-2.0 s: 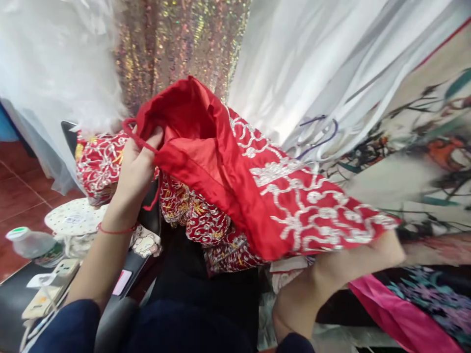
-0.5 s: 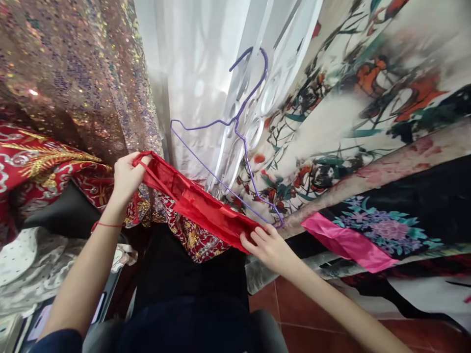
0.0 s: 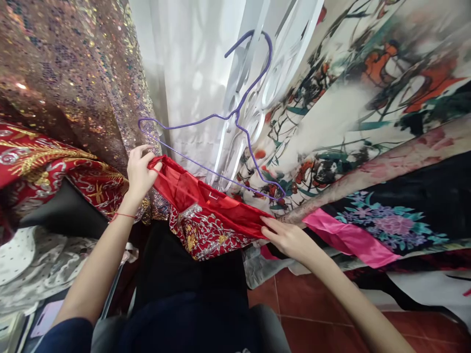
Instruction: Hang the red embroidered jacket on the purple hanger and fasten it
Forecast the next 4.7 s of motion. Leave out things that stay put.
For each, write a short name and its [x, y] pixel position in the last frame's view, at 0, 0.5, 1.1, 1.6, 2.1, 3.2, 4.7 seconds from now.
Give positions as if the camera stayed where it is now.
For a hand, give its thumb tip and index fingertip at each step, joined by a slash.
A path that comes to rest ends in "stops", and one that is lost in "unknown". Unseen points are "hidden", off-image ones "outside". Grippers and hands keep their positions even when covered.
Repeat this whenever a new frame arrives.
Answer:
red embroidered garment: [208, 218] [214, 213] [212, 217] [198, 213] [199, 210] [204, 203] [212, 200]
purple wire hanger: [235, 118] [232, 117] [227, 116] [225, 114] [233, 117] [235, 119] [243, 116]
left hand: [159, 163]/[157, 164] [164, 159]/[156, 140] [154, 158]/[135, 127] [148, 159]/[131, 128] unknown
right hand: [270, 231]/[264, 231] [281, 215]/[273, 216] [288, 215]/[277, 216] [257, 192]/[247, 192] [250, 186]/[249, 193] [254, 186]/[258, 195] [227, 157]/[229, 150]

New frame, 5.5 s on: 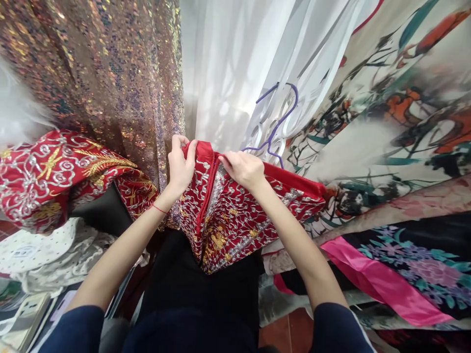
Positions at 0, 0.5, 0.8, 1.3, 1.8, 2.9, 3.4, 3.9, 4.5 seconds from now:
left hand: [197, 140]/[190, 148] [198, 144]/[191, 152] [199, 148]/[192, 153] [200, 152]/[191, 157] [198, 152]/[190, 157] [189, 157]/[191, 165] [179, 152]/[181, 168] [192, 155]/[189, 172] [231, 177]/[229, 163]
right hand: [219, 159]/[216, 155] [221, 166]/[207, 162] [217, 170]/[210, 175] [206, 112]/[205, 98] [261, 157]/[255, 152] [318, 174]/[321, 183] [280, 196]/[285, 172] [255, 180]/[247, 177] [246, 165]/[241, 162]

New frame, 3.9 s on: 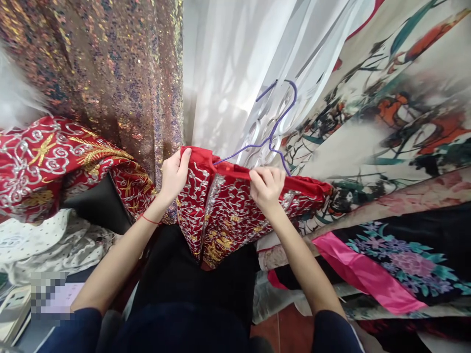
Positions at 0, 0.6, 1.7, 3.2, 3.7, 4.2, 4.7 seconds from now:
red embroidered garment: [232, 204] [228, 204] [229, 201] [234, 188] [242, 198] stops
left hand: [189, 148]/[186, 166] [227, 172]/[226, 158] [205, 149]/[205, 147] [224, 155]/[212, 158] [228, 157]/[214, 161] stops
right hand: [250, 176]/[243, 173] [242, 161]/[238, 158] [244, 161]/[238, 158] [225, 200]/[224, 198] [202, 204]/[202, 208] stops

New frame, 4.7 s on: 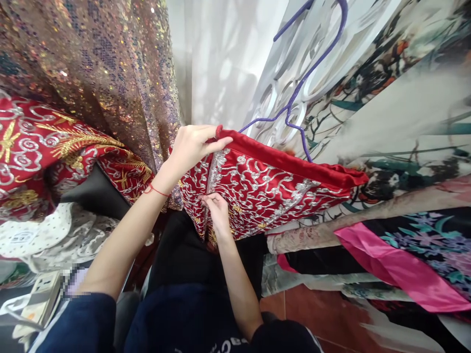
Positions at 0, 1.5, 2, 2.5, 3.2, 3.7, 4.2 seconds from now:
left hand: [232, 140]/[219, 142] [233, 141]/[221, 143] [234, 142]/[218, 147] [234, 142]/[219, 146] [233, 142]/[219, 146] [234, 144]/[219, 147] [195, 202]/[192, 198]

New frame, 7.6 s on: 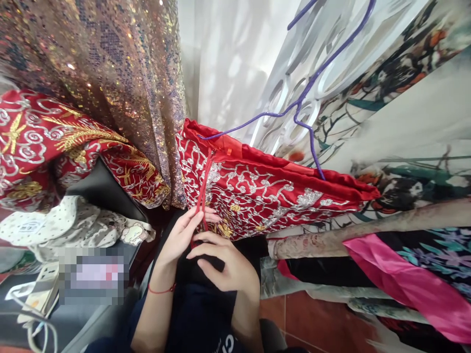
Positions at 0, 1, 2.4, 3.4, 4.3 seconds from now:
red embroidered garment: [254, 191] [256, 190] [254, 190] [254, 189] [267, 194]
left hand: [205, 211]/[214, 211] [179, 205]/[191, 218] [199, 211]/[198, 200] [176, 202]/[181, 202] [188, 190]/[160, 170]
right hand: [200, 263]/[186, 263] [231, 217]/[225, 204] [208, 220]/[203, 228] [229, 217]/[225, 215] [231, 189]/[227, 188]

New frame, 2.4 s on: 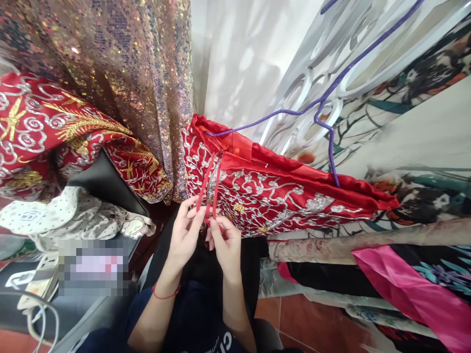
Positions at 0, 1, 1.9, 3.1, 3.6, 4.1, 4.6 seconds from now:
red embroidered garment: [261, 191] [261, 190] [277, 197] [245, 209] [244, 210] [244, 218] [241, 218]
left hand: [203, 210]/[201, 198] [179, 200]/[184, 199] [193, 187]/[165, 165] [202, 154]/[212, 152] [176, 151]/[187, 150] [220, 181]/[215, 184] [223, 190]/[217, 185]
right hand: [211, 220]/[205, 227] [233, 218]/[229, 215] [238, 189]/[234, 187] [252, 149]/[251, 168] [234, 185]/[232, 191] [232, 177]/[224, 177] [218, 180]/[211, 175]

